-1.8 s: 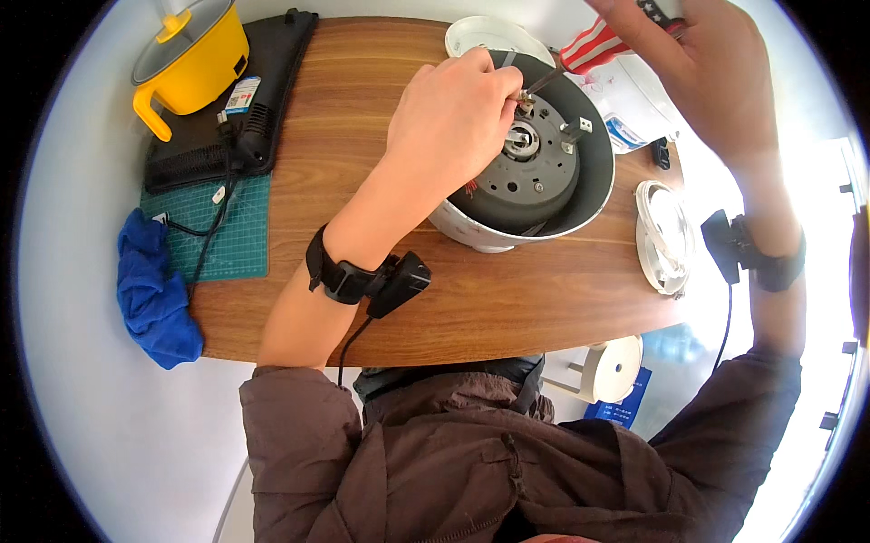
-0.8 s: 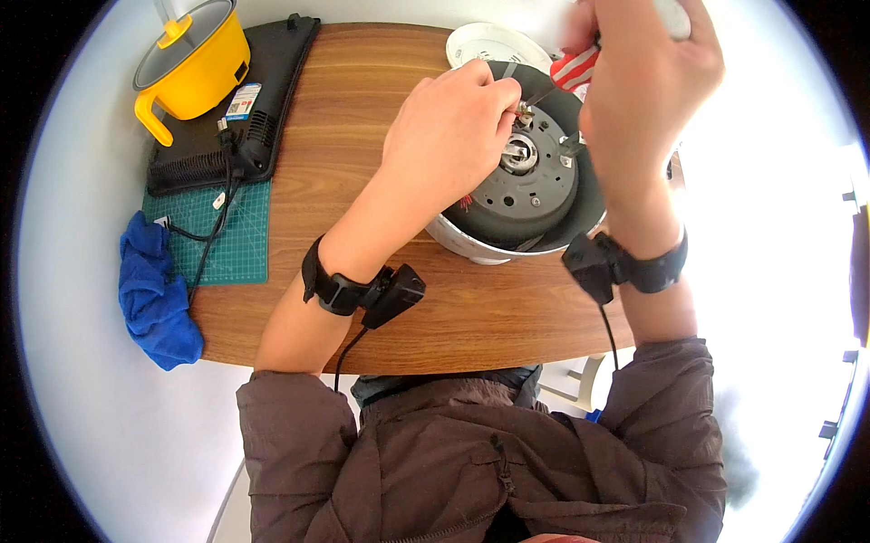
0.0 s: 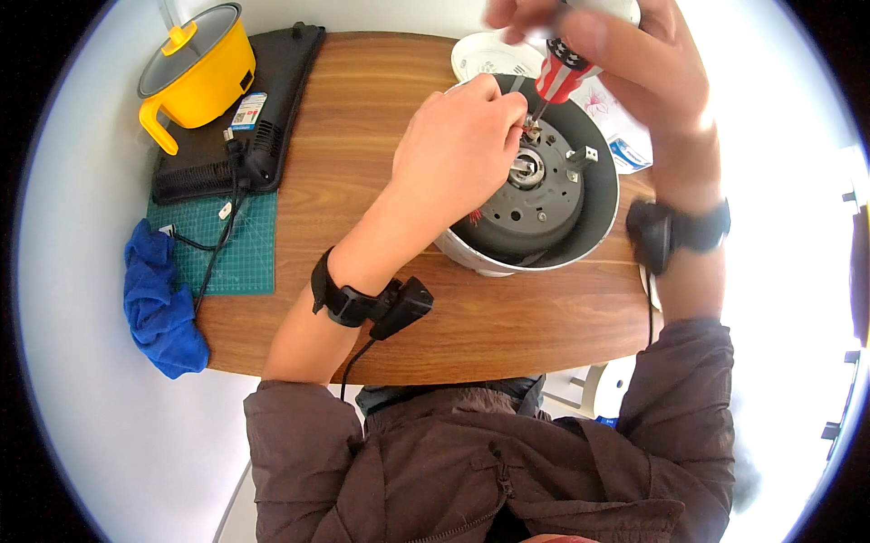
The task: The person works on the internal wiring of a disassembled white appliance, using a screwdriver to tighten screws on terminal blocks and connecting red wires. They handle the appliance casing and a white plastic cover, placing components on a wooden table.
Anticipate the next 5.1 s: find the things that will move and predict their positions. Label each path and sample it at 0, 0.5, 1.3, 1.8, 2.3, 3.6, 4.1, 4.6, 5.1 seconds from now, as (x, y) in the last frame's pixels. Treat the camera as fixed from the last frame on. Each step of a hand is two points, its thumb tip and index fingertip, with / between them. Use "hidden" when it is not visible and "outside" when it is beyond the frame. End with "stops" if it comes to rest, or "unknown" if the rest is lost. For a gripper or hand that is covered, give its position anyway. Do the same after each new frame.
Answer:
flag-patterned screwdriver: (563, 71) (592, 68) (681, 95) (690, 96) (687, 132) (618, 77) (839, 168) (685, 243) (608, 256)
left hand: (514, 126)/(507, 123) (511, 127)/(504, 125) (502, 127)/(493, 123) (503, 127)/(496, 124) (507, 127)/(500, 125) (505, 130)/(500, 129) (489, 100)/(497, 97) (412, 51)/(436, 41) (476, 279)/(471, 242)
right hand: outside outside (579, 1)/outside outside (550, 5)/outside outside unknown

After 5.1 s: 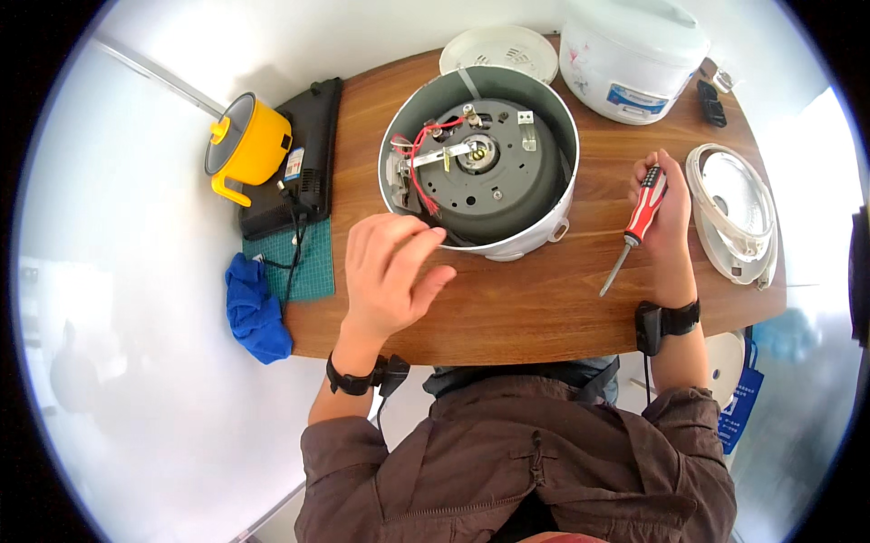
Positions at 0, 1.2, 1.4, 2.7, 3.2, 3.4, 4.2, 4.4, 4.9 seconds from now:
flag-patterned screwdriver: (640, 220) (601, 241) (595, 242) (597, 232) stops
open white rice cooker body: (480, 162) (481, 158) (472, 163) (476, 159) (490, 157) (487, 159) (455, 163) (432, 171) (433, 175)
left hand: (452, 261)/(434, 230) (447, 249)/(425, 240) (433, 250)/(413, 239) (357, 183)/(400, 152) (392, 190)/(396, 141) (370, 191)/(387, 152) (332, 205)/(358, 162) (310, 214)/(334, 170) (312, 202)/(345, 172)
right hand: (662, 152)/(651, 162) (585, 185)/(592, 179) (578, 192)/(589, 178) (590, 183)/(596, 167) (612, 175)/(606, 162) (601, 176)/(599, 162) (541, 240)/(553, 165) (527, 256)/(530, 180) (546, 139)/(541, 119)

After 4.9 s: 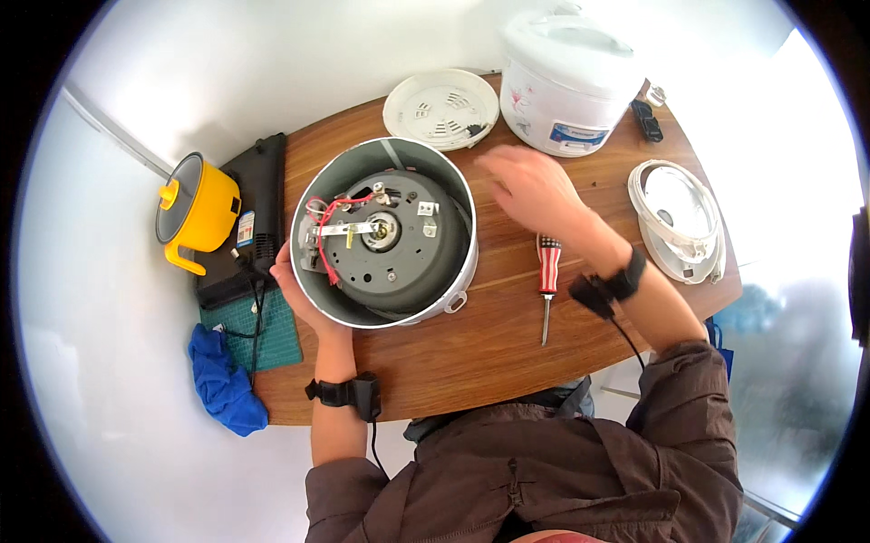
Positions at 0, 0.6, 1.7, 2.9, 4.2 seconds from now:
open white rice cooker body: (385, 233) (404, 226) (412, 210) stops
round white vented plastic cover: (440, 110) (432, 94) (352, 138) (330, 150) (447, 118)
left hand: (268, 271)/(297, 237) (286, 254)/(311, 230) (242, 302)/(237, 256) (253, 313)/(264, 247) (322, 316)/(334, 253)
right hand: (492, 185)/(485, 166) (467, 123)/(467, 115) (419, 203)/(407, 192) (399, 323)/(403, 291) (500, 174)/(482, 163)

